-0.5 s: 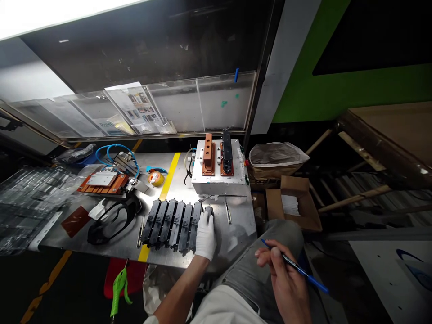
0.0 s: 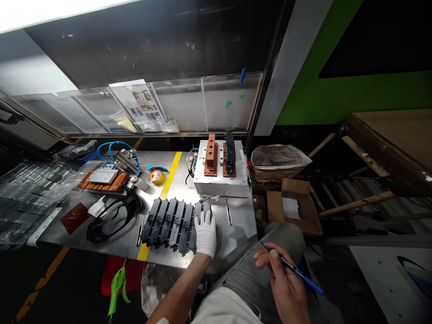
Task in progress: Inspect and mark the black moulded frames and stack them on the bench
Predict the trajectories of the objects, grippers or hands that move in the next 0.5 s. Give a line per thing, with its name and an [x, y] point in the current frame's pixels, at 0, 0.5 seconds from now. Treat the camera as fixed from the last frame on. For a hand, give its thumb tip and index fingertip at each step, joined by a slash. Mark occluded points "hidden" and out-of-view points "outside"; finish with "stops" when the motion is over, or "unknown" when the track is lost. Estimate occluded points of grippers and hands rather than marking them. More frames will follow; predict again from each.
black moulded plastic frame: [204, 225] [195, 225]
left hand: [209, 228]/[214, 215] [201, 226]/[204, 213]

